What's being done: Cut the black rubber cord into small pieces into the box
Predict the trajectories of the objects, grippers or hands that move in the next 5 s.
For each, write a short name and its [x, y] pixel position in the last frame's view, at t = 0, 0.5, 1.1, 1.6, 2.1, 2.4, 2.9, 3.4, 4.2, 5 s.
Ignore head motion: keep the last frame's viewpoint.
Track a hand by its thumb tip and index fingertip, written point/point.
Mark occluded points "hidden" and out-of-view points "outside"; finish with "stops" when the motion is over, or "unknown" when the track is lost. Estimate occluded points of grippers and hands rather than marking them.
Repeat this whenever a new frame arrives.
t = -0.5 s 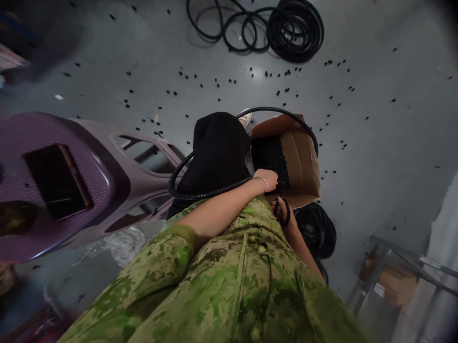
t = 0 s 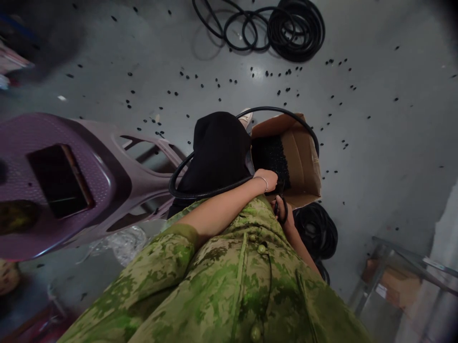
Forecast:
left hand: [275, 184]/[272, 183] [275, 182]/[271, 182] [274, 183]/[272, 182] [280, 177]/[277, 177] [285, 182]/[282, 176] [288, 193]/[281, 190] [290, 196]/[283, 193] [291, 194]/[283, 192] [282, 178]/[276, 178] [282, 182]/[283, 182]

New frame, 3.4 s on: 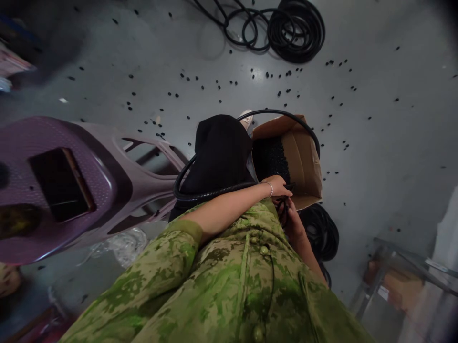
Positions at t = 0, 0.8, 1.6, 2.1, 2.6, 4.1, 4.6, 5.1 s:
left hand: [292, 196]/[284, 194] [283, 180]/[277, 179] [283, 184]/[284, 184] [283, 182]/[284, 183] [282, 183]/[284, 184] [280, 183]/[276, 183] [279, 184]/[278, 184] [279, 188]/[278, 187]

